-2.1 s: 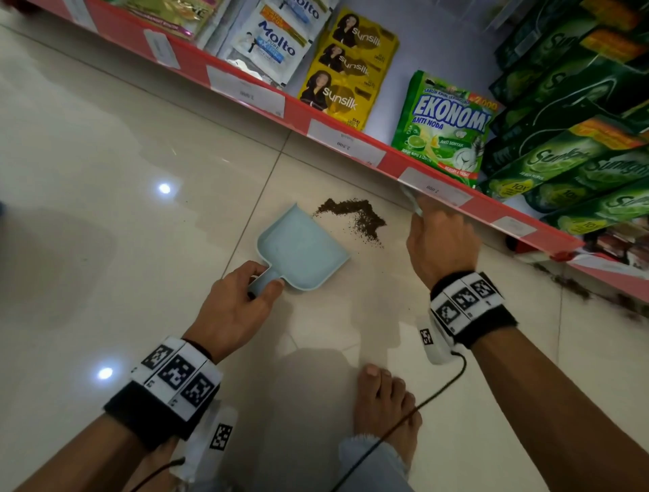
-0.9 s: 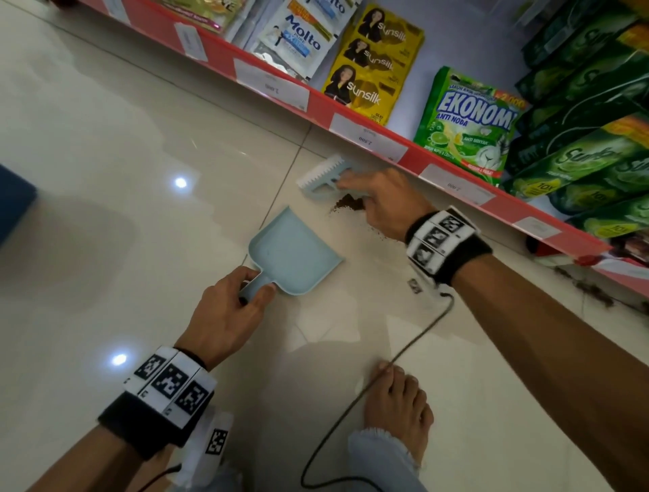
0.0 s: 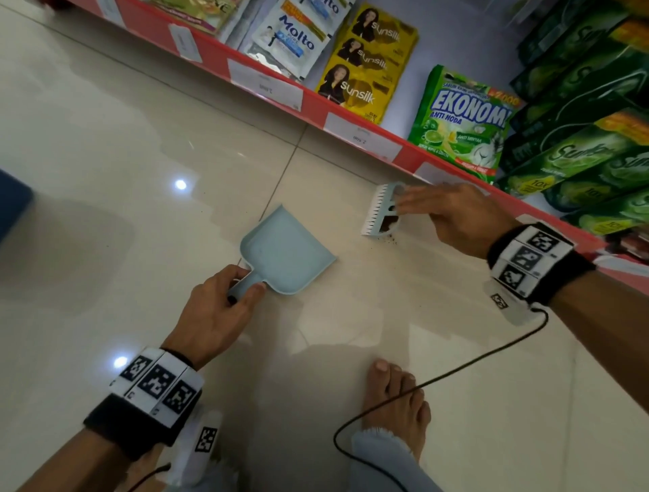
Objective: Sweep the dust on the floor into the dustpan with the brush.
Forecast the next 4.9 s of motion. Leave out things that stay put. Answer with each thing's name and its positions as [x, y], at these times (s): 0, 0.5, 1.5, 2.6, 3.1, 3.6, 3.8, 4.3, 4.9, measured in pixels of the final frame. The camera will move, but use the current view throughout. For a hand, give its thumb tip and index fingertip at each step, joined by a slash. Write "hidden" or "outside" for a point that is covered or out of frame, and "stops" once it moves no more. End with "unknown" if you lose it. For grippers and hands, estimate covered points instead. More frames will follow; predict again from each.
light blue dustpan: [284, 253] [271, 261] [326, 257] [319, 252] [315, 252] [311, 255] [322, 257] [333, 264] [346, 264]
small light blue brush: [387, 209] [354, 213] [423, 205] [436, 203] [412, 213] [390, 239] [414, 230] [407, 220] [375, 251]
left hand: [260, 280]/[252, 286] [247, 288]/[238, 296] [302, 279]/[290, 285] [294, 278]/[283, 282] [290, 276]/[280, 282] [290, 279]/[277, 285] [298, 280]/[287, 285] [312, 284]/[300, 286] [328, 284]/[306, 302]
right hand: [439, 215]/[400, 207] [404, 218]/[370, 213] [442, 218]/[431, 211] [447, 220]/[444, 215] [426, 224]/[410, 208] [408, 249]/[391, 238] [429, 235]/[414, 224] [416, 228]/[409, 218] [385, 262]/[375, 253]

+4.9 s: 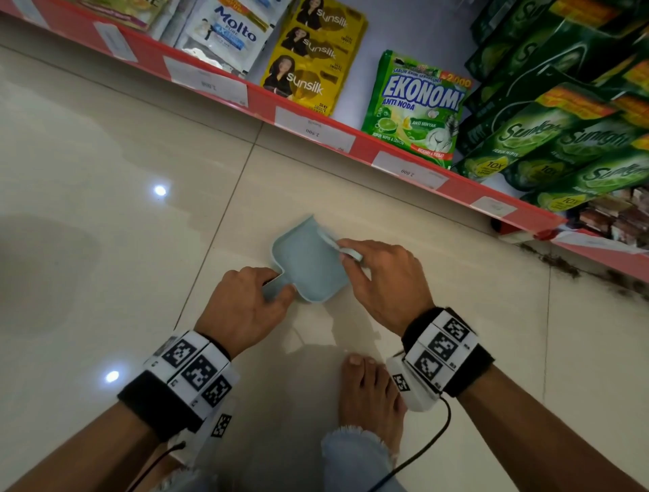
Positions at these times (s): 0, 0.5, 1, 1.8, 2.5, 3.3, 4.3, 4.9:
light blue dustpan: [308, 262] [312, 263] [313, 263] [262, 257] [188, 268] [262, 240] [276, 255] [254, 264]
small light blue brush: [338, 246] [350, 232] [360, 222] [335, 203] [271, 226] [350, 230] [374, 214] [364, 226]
left hand: [292, 283]/[268, 304] [296, 286]/[269, 307] [298, 286]/[275, 310] [243, 289]/[221, 316] [159, 310]/[158, 331] [236, 267]/[222, 284] [248, 282]/[224, 301] [226, 295]/[198, 314]
right hand: [348, 257]/[338, 247] [355, 240]/[347, 235] [369, 228]/[359, 227] [350, 217]/[332, 207] [280, 223]/[280, 216] [355, 222]/[353, 214] [381, 222]/[376, 209] [390, 233]/[381, 225]

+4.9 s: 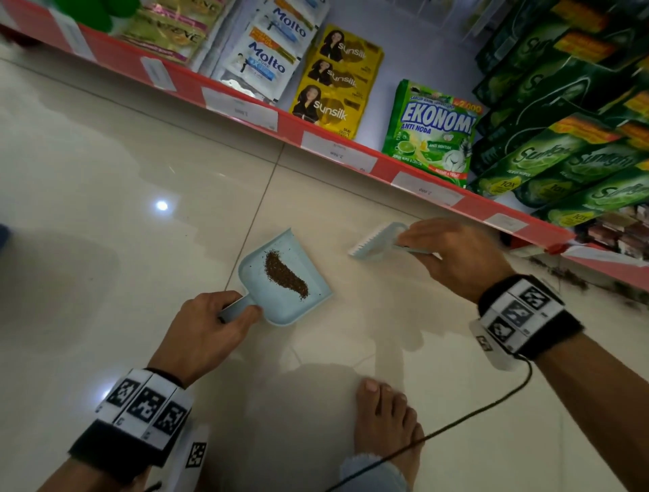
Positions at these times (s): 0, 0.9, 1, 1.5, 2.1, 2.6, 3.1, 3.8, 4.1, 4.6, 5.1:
light blue dustpan: [282, 279] [306, 280] [312, 281] [336, 281] [337, 282] [332, 283] [328, 284] [324, 285] [319, 285] [312, 284] [306, 286]
small light blue brush: [385, 241] [411, 224] [406, 232] [377, 258] [370, 261] [368, 259] [368, 254] [357, 267] [356, 258] [358, 260] [359, 246]
left hand: [257, 309]/[229, 328] [283, 304]/[256, 322] [292, 304]/[267, 323] [324, 299]/[308, 313] [328, 298]/[309, 312] [322, 301]/[296, 317] [317, 302]/[293, 319] [308, 300]/[283, 319] [305, 301]/[280, 319] [300, 301]/[272, 317] [291, 303]/[263, 321]
right hand: [411, 248]/[401, 240] [423, 234]/[423, 235] [413, 237]/[413, 244] [385, 262]/[390, 271] [381, 260]/[384, 274] [382, 253]/[384, 262] [377, 254]/[384, 268] [365, 255]/[369, 268] [364, 257]/[370, 271] [370, 254]/[369, 264] [371, 252]/[372, 261]

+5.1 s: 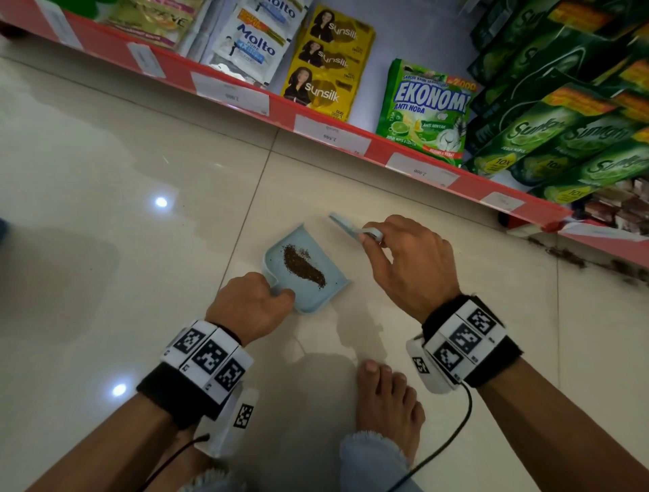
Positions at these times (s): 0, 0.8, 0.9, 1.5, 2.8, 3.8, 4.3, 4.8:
light blue dustpan: [303, 270] [293, 273] [292, 274] [289, 275] [555, 304] [589, 297] [541, 288] [547, 301]
small light blue brush: [354, 228] [345, 225] [344, 236] [314, 266] outside outside [605, 259] [577, 260]
left hand: [289, 287]/[262, 305] [280, 291]/[251, 309] [279, 291]/[250, 309] [281, 294]/[248, 314] [522, 313]/[508, 322] [563, 309]/[557, 324] [521, 303]/[523, 324] [533, 323]/[532, 347]
right hand: [367, 234]/[368, 243] [356, 233]/[355, 235] [351, 241]/[354, 250] [324, 272]/[320, 275] outside outside [632, 276]/[623, 265] [599, 276]/[582, 268]

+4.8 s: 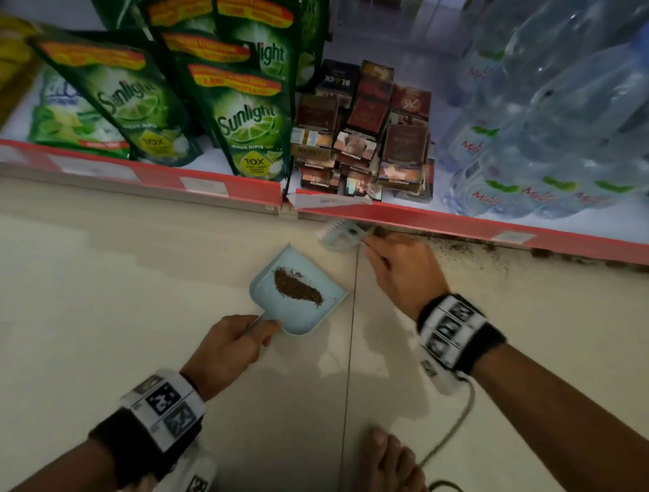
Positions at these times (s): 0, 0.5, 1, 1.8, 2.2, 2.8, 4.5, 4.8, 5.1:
light blue dustpan: [295, 291] [291, 299] [312, 306] [229, 343] [193, 352] [173, 374] hidden [291, 318] [316, 310]
small light blue brush: [347, 235] [329, 233] [338, 236] [196, 242] [272, 259] [275, 287] [342, 250] [368, 259] [385, 249]
left hand: [278, 320]/[260, 349] [274, 329]/[259, 361] [292, 336]/[275, 364] [215, 378]/[205, 419] [174, 392]/[158, 436] [155, 414]/[133, 463] unknown
right hand: [368, 250]/[361, 244] [354, 240]/[345, 228] [366, 244]/[359, 233] [219, 243]/[215, 234] [298, 257]/[288, 250] [304, 285]/[298, 280] [376, 255]/[363, 240] [396, 265]/[384, 258] [416, 253]/[407, 245]

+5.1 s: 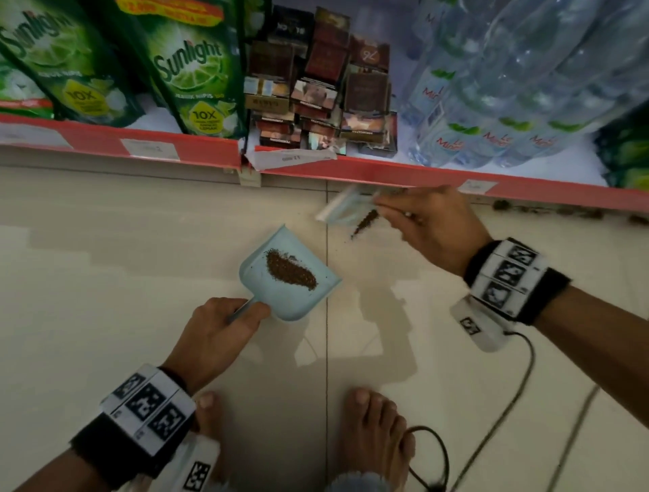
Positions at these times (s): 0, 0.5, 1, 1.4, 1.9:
light blue dustpan: [287, 275] [292, 260] [295, 258] [290, 252] [297, 259]
small light blue brush: [353, 206] [374, 210] [340, 207] [355, 213] [375, 221]
left hand: [266, 307]/[237, 333] [272, 290]/[247, 317] [276, 286]/[249, 312] [271, 279]/[251, 307] [276, 285]/[256, 314]
right hand: [384, 205]/[374, 200] [399, 211]/[404, 217] [365, 216]/[359, 210] [330, 191]/[334, 196] [401, 228]/[387, 221]

